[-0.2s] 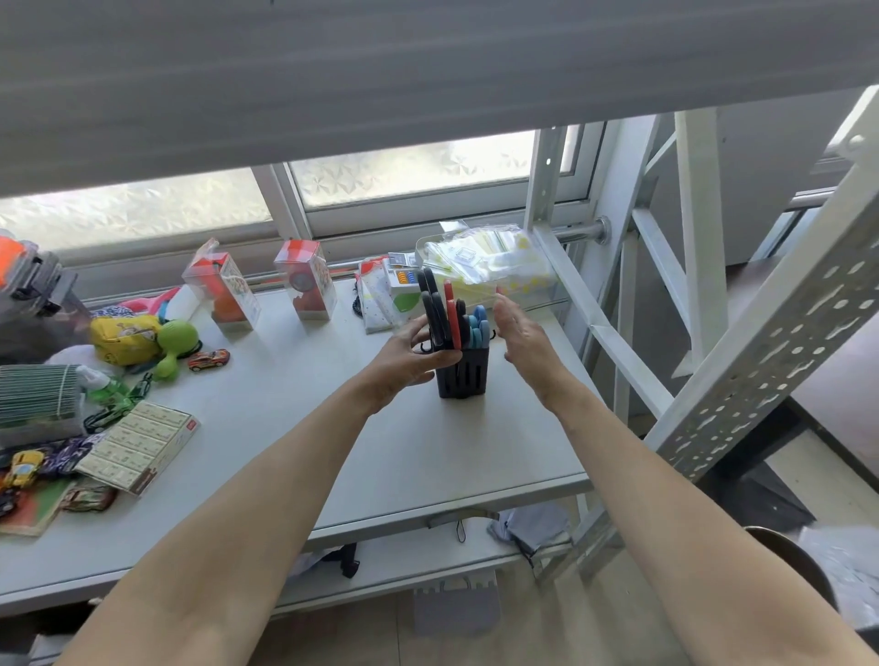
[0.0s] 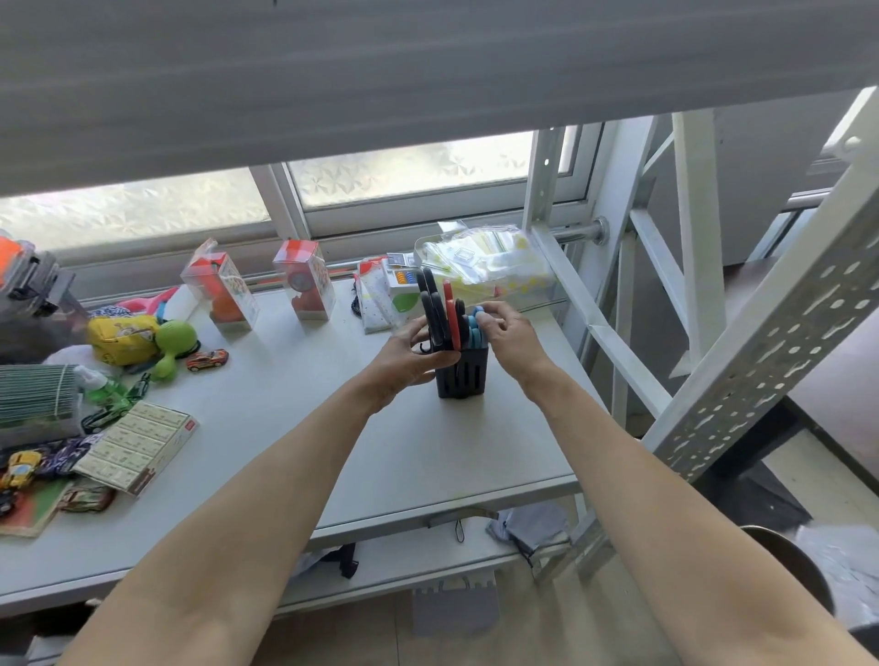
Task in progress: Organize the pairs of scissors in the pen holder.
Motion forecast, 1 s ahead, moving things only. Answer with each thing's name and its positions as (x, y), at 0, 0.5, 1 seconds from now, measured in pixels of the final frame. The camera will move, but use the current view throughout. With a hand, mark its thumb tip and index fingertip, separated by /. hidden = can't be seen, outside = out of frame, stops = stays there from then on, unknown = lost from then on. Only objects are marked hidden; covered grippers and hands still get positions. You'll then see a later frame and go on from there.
left hand: (460, 356)/(449, 320) (455, 356)/(444, 316) (446, 388)/(451, 375)
right hand: (478, 315)/(473, 312) (475, 319)/(477, 314) (490, 373)/(470, 362)

